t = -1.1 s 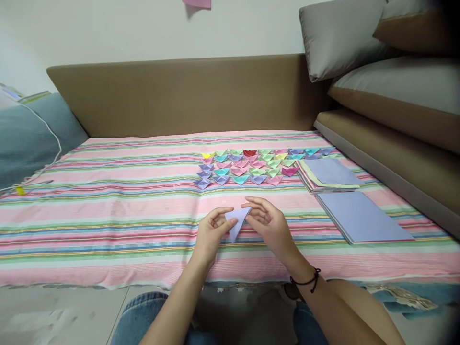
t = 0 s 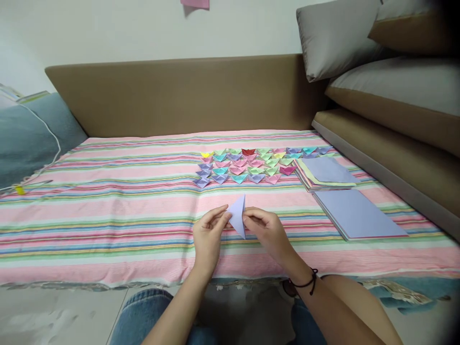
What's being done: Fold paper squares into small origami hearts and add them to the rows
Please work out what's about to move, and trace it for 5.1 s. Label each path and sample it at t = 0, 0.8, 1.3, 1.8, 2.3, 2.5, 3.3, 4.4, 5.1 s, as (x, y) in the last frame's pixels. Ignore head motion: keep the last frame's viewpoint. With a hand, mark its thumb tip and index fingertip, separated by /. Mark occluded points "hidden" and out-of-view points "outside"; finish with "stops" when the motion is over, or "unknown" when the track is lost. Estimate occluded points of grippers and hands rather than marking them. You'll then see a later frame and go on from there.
folded lavender paper: (238, 216) (245, 217) (241, 210) (238, 219) (239, 221) (240, 221) (237, 229) (233, 222) (239, 222)
left hand: (232, 214)/(229, 207) (236, 222)/(235, 215) (237, 228)/(249, 218) (233, 227)/(235, 228) (238, 222)/(230, 223) (238, 223)/(231, 225) (232, 218)/(229, 211) (227, 214)/(225, 210) (239, 226)/(242, 222)
right hand: (243, 217)/(237, 221) (245, 219)/(243, 217) (247, 219)/(241, 219) (252, 227)/(242, 227) (242, 225)/(249, 218) (242, 223)/(249, 217) (243, 220)/(242, 216) (237, 230)/(237, 215) (245, 219)/(252, 203)

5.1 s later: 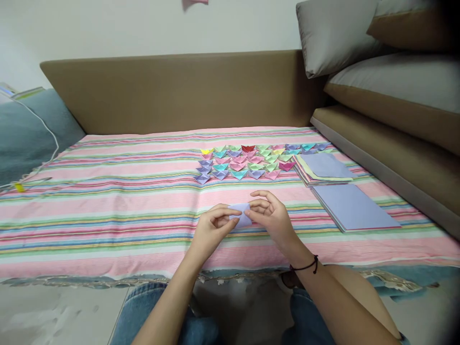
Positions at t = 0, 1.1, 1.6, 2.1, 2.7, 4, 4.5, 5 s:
folded lavender paper: (241, 215) (242, 221) (242, 222) (243, 229) (247, 222) (246, 214) (248, 224) (240, 211)
left hand: (240, 219)/(243, 214) (241, 217)/(240, 208) (241, 218)/(239, 211) (242, 221)/(237, 204) (236, 213)/(226, 206) (245, 214)/(242, 222) (249, 223)/(246, 219) (240, 214)/(242, 207)
right hand: (246, 212)/(252, 196) (243, 214)/(241, 207) (242, 214)/(239, 206) (242, 217)/(242, 219) (249, 208)/(250, 211) (251, 204)/(253, 208) (246, 211)/(246, 203) (245, 210)/(249, 212)

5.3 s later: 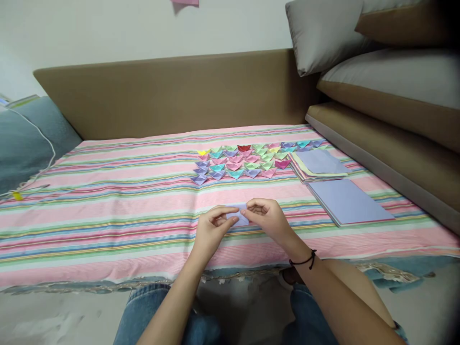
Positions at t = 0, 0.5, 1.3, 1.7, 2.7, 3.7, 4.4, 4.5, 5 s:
left hand: (238, 219)/(238, 211) (236, 213)/(234, 205) (237, 215)/(237, 213) (235, 214)/(233, 215) (234, 215)/(223, 210) (237, 216)/(233, 217) (244, 221)/(241, 220) (240, 217)/(239, 219) (229, 210)/(225, 216)
right hand: (240, 213)/(247, 214) (241, 209)/(243, 213) (240, 213)/(238, 216) (239, 211)/(238, 214) (240, 212)/(240, 213) (238, 213)/(240, 213) (238, 213)/(240, 216) (238, 214)/(238, 218) (233, 224)/(238, 220)

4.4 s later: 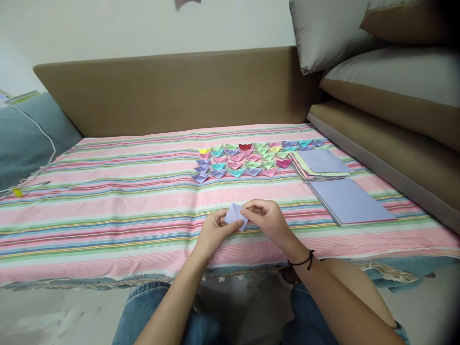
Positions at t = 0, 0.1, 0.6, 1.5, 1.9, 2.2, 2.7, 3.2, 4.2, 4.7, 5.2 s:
folded lavender paper: (236, 217) (237, 220) (232, 215) (251, 224) (249, 224) (234, 211) (238, 213) (236, 212) (236, 208) (233, 211) (232, 209)
left hand: (245, 220)/(242, 219) (242, 215)/(240, 218) (231, 209)/(226, 214) (249, 242)/(254, 222) (252, 236)/(257, 230) (234, 210)/(239, 214) (235, 216)/(234, 213) (234, 215)/(234, 209) (237, 217)/(240, 212) (235, 213)/(236, 212) (231, 214)/(237, 212)
right hand: (239, 212)/(241, 215) (239, 213)/(240, 216) (235, 222)/(239, 218) (251, 210)/(254, 203) (249, 211)/(252, 205) (244, 211)/(240, 202) (246, 213)/(243, 211) (243, 214)/(238, 209) (241, 215)/(236, 198) (243, 214)/(243, 210) (244, 211)/(244, 213)

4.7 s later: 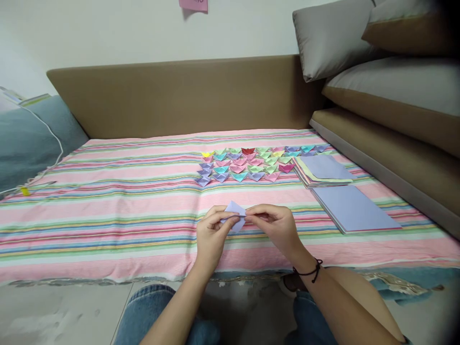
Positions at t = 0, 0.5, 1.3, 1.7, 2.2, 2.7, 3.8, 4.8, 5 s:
left hand: (238, 217)/(239, 216) (234, 219)/(240, 217) (240, 220)/(242, 219) (238, 219)/(240, 217) (237, 217)/(237, 218) (237, 216)/(235, 213) (237, 216)/(234, 207) (235, 213)/(232, 211) (236, 214)/(233, 212)
right hand: (246, 218)/(246, 215) (248, 216)/(247, 217) (246, 219)/(248, 220) (247, 218)/(254, 204) (246, 221)/(249, 207) (249, 213)/(251, 213) (243, 219)/(242, 214) (240, 217)/(249, 204) (240, 217)/(250, 203)

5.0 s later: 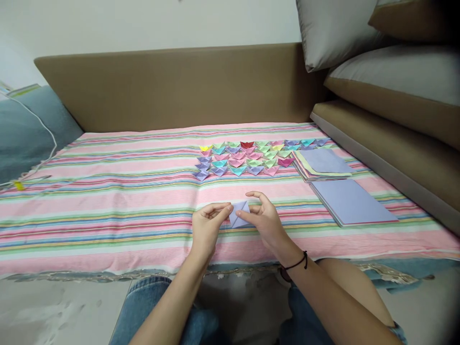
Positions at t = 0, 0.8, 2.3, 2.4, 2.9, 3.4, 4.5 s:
left hand: (233, 207)/(231, 206) (234, 208)/(231, 206) (243, 214)/(227, 200) (242, 213)/(226, 201) (235, 208)/(225, 197) (243, 218)/(237, 208) (236, 210)/(234, 211)
right hand: (237, 211)/(248, 197) (240, 207)/(250, 194) (241, 208)/(245, 211) (241, 208)/(244, 211) (243, 207)/(246, 209) (240, 213)/(242, 216) (236, 215)/(242, 211)

